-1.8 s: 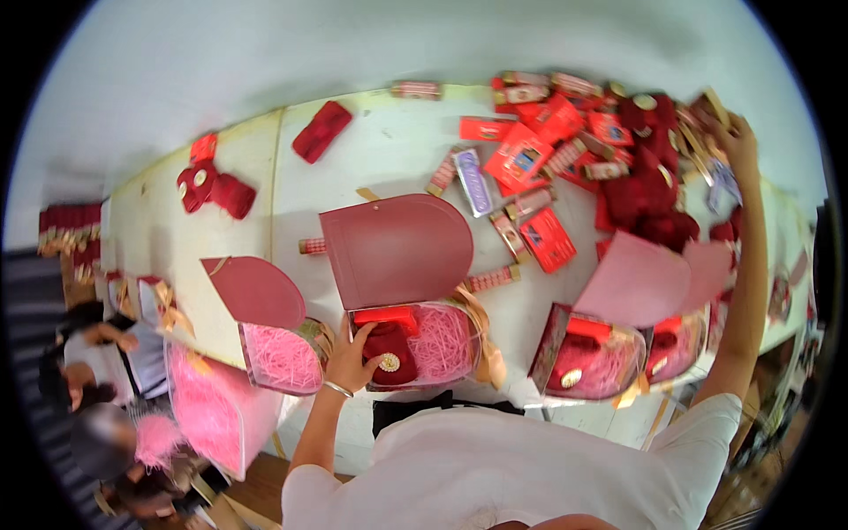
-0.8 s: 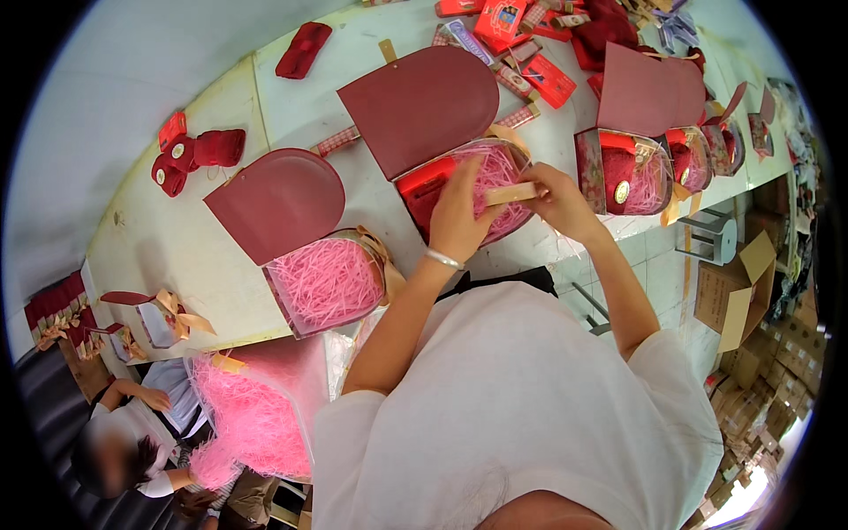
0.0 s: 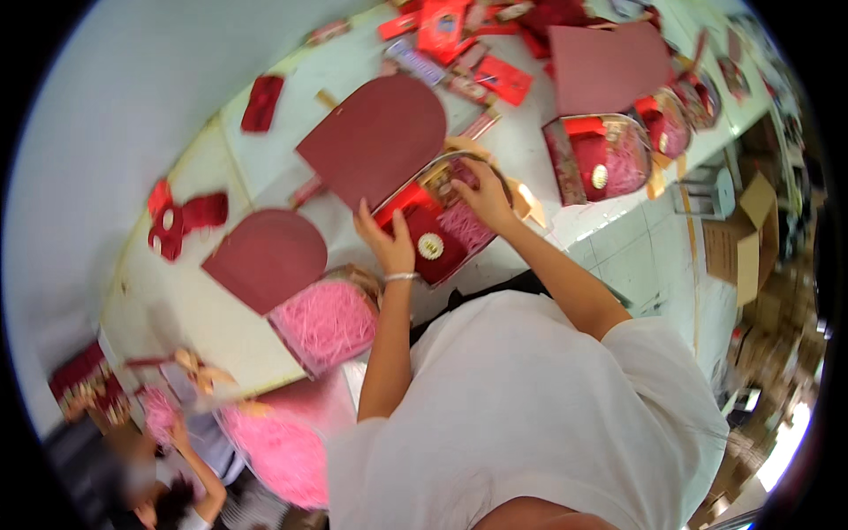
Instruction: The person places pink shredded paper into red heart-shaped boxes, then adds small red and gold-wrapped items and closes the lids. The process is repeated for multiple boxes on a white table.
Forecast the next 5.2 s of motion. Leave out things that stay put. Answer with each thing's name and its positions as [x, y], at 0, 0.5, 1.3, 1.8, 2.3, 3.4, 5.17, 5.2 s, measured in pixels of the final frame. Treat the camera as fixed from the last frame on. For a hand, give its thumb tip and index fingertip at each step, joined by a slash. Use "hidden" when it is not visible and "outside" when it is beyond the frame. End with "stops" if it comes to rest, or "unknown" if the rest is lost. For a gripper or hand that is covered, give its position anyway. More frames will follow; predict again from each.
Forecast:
arched maroon gift box: [448, 216] [483, 211] [557, 155] stops
arched maroon gift box: [326, 322] [326, 322] [326, 331] [406, 241] [485, 224] [432, 232] stops
arched maroon gift box: [599, 156] [587, 150] [637, 119] stops
small gold patterned box: [444, 180] [556, 166] stops
bright red carton: [159, 196] [159, 196] [159, 196] [159, 196] [163, 204] [357, 299] [389, 213] [389, 213]
maroon towel with gold badge: [262, 103] [262, 103] [262, 103] [262, 103] [262, 103] [262, 103] [261, 145] [265, 147]
left hand: [397, 213]/[362, 202] [432, 212]/[401, 194] [355, 270]/[323, 275] [374, 279]/[351, 267] [184, 192]/[160, 193] [346, 268]/[381, 274] [249, 158]/[252, 153] [249, 164]/[253, 158]
right hand: [455, 184]/[464, 159] [634, 164]/[648, 173] [623, 127]/[628, 115] [439, 203]/[423, 189] [528, 185]/[534, 167] [361, 306]/[319, 276] [426, 212]/[425, 185] [422, 211]/[420, 183]

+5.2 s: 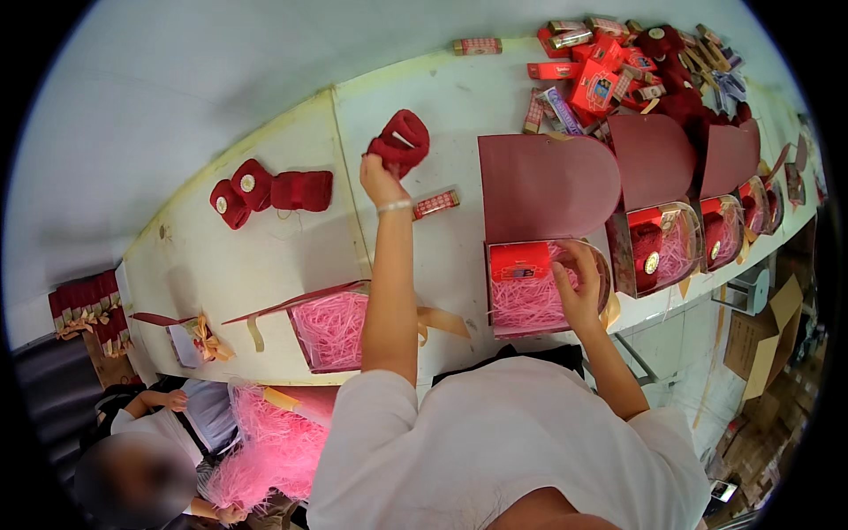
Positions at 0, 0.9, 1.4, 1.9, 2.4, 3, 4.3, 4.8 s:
arched maroon gift box: [546, 288] [546, 288] [546, 288] [541, 283] [527, 286] [518, 307] [550, 273] [573, 252]
small gold patterned box: hidden hidden hidden hidden hidden [695, 46] [557, 230] [583, 219]
maroon towel with gold badge: [400, 143] [547, 285] [513, 291] [509, 297] [505, 305] [496, 319] [549, 278] [549, 278]
left hand: [374, 154]/[379, 149] [483, 298]/[490, 280] [513, 295]/[495, 248] [500, 302]/[489, 267] [478, 286]/[449, 278] [470, 304]/[442, 301] [508, 269]/[470, 246] [542, 246]/[508, 224]
right hand: [554, 269]/[562, 242] [578, 282]/[572, 254] [519, 280]/[528, 252] [659, 215]/[667, 201] [696, 65]/[696, 60] [697, 54]/[699, 54] [566, 234]/[563, 221] [588, 226]/[589, 218]

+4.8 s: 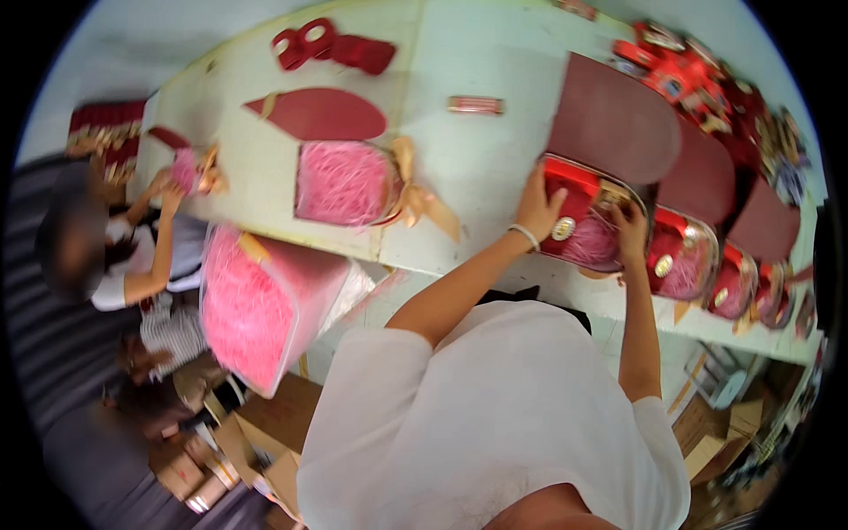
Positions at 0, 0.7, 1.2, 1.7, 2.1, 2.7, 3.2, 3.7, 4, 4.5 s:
arched maroon gift box: [346, 183] [359, 189] [489, 212] [470, 207] [462, 201] stops
bright red carton: hidden hidden hidden hidden [640, 50] [663, 93] [721, 99] [448, 174] [447, 172] [438, 161]
maroon towel with gold badge: [363, 53] [363, 53] [363, 53] [339, 60] [365, 198] [372, 194] [382, 172] [381, 170] [381, 170] [383, 187]
left hand: [564, 193]/[541, 160] [314, 175]/[296, 170] [412, 159]/[407, 136] [320, 63]/[327, 56] [350, 184]/[367, 174] [362, 180]/[357, 168] [388, 171]/[380, 148] [419, 150]/[428, 137] [424, 159]/[418, 141] [391, 184]/[360, 157]
right hand: [613, 205]/[616, 200] [487, 191]/[502, 161] [547, 163]/[540, 172] [525, 206]/[530, 195] [372, 233]/[387, 218] [673, 109]/[678, 73] [741, 118]/[736, 109] [467, 178]/[483, 162] [467, 181]/[490, 164] [444, 212]/[464, 191]

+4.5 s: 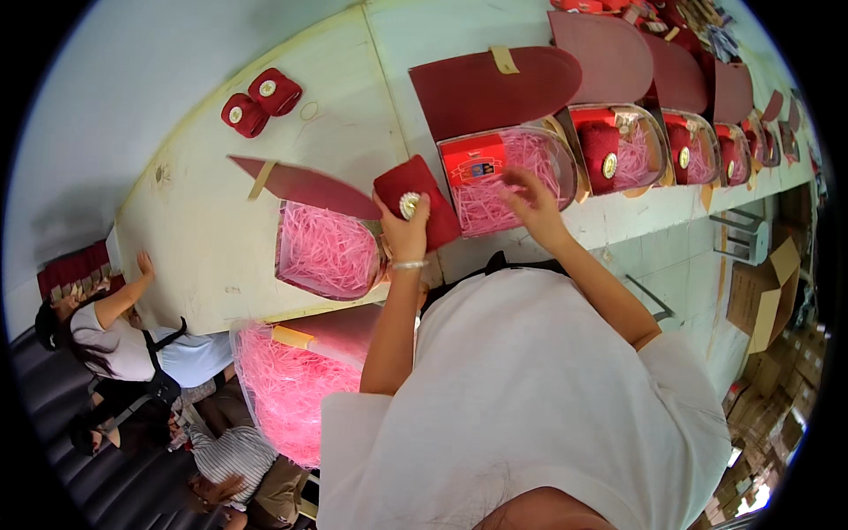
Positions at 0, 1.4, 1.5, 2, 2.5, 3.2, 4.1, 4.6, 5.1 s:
arched maroon gift box: [506, 179] [506, 179] [506, 179] [499, 195] [480, 156] [452, 191] [476, 157] [490, 142] [490, 142]
small gold patterned box: hidden hidden hidden hidden hidden [705, 20] outside [496, 144] [474, 120]
maroon towel with gold badge: [416, 203] [477, 197] [480, 204] [467, 210] [462, 188] [442, 213] [464, 187] [467, 164] [477, 177]
left hand: [427, 195]/[377, 183] [489, 216]/[445, 166] [490, 219]/[467, 164] [481, 227]/[456, 184] [477, 195]/[427, 170] [463, 210]/[402, 206] [476, 192]/[426, 174] [529, 164]/[514, 153] [488, 190]/[473, 147]
right hand: [500, 195]/[505, 169] [485, 201]/[492, 183] [481, 209]/[484, 199] [619, 98]/[615, 92] outside [698, 14]/[707, 13] unknown

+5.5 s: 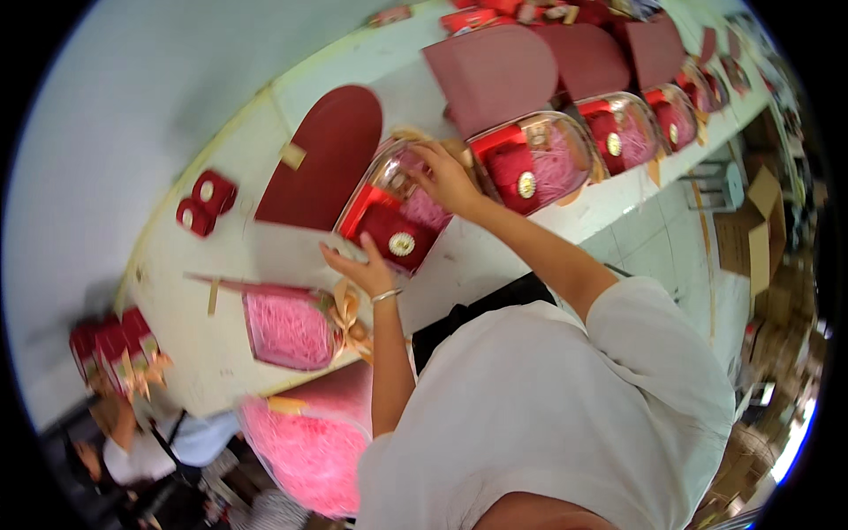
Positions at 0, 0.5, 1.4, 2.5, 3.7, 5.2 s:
arched maroon gift box: [620, 132] [626, 130] [649, 115] stops
arched maroon gift box: [399, 208] [426, 213] [495, 186] stops
arched maroon gift box: [292, 327] [292, 327] [292, 327] [301, 309] [379, 239] [379, 239]
maroon towel with gold badge: [213, 192] [213, 192] [213, 192] [213, 192] [238, 179] [314, 277]
left hand: [365, 234]/[320, 244] [358, 231]/[339, 219] [414, 209]/[392, 198] [279, 332]/[264, 324] [251, 181]/[242, 188] [346, 256]/[318, 231]
right hand: [415, 175]/[415, 151] [589, 144]/[611, 134] [642, 127]/[666, 119] [321, 250]/[328, 255] [379, 268]/[362, 244] [445, 47]/[409, 45]

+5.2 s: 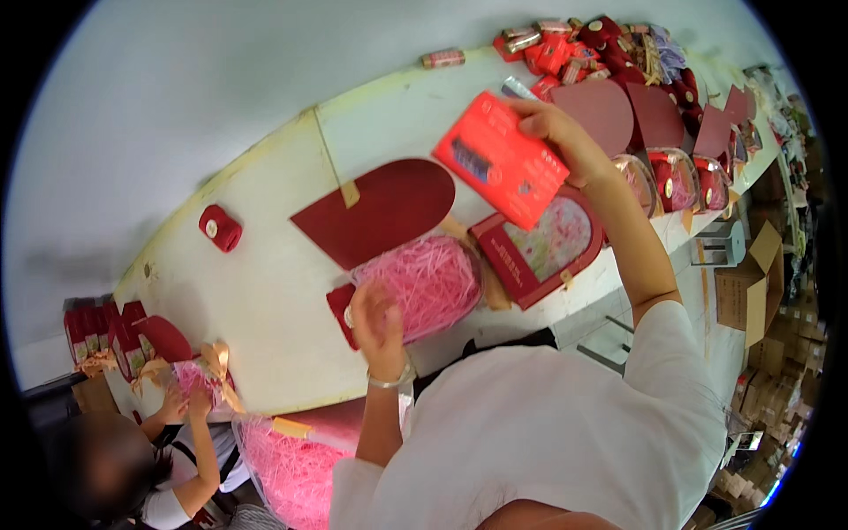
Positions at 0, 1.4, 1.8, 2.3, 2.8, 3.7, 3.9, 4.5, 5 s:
bright red carton: [501, 159] [403, 307] [394, 274] [385, 275] [378, 270] stops
maroon towel with gold badge: [346, 314] [346, 314] [356, 311] [353, 319] [377, 326] [398, 302] [400, 302] [400, 310] [391, 319]
left hand: [397, 307]/[369, 279] [407, 316]/[387, 297] [368, 312]/[339, 298] [365, 324]/[324, 302] [402, 341]/[334, 311] [397, 309]/[362, 286] [403, 307]/[375, 280] [400, 310]/[369, 282] [371, 281]/[355, 277]
right hand: [524, 130]/[486, 115] [419, 304]/[416, 260] [411, 277]/[407, 250] [406, 274]/[411, 246] [395, 333]/[384, 297] [421, 317]/[422, 293] [424, 317]/[425, 294] [402, 282]/[389, 267] [603, 92]/[608, 73]

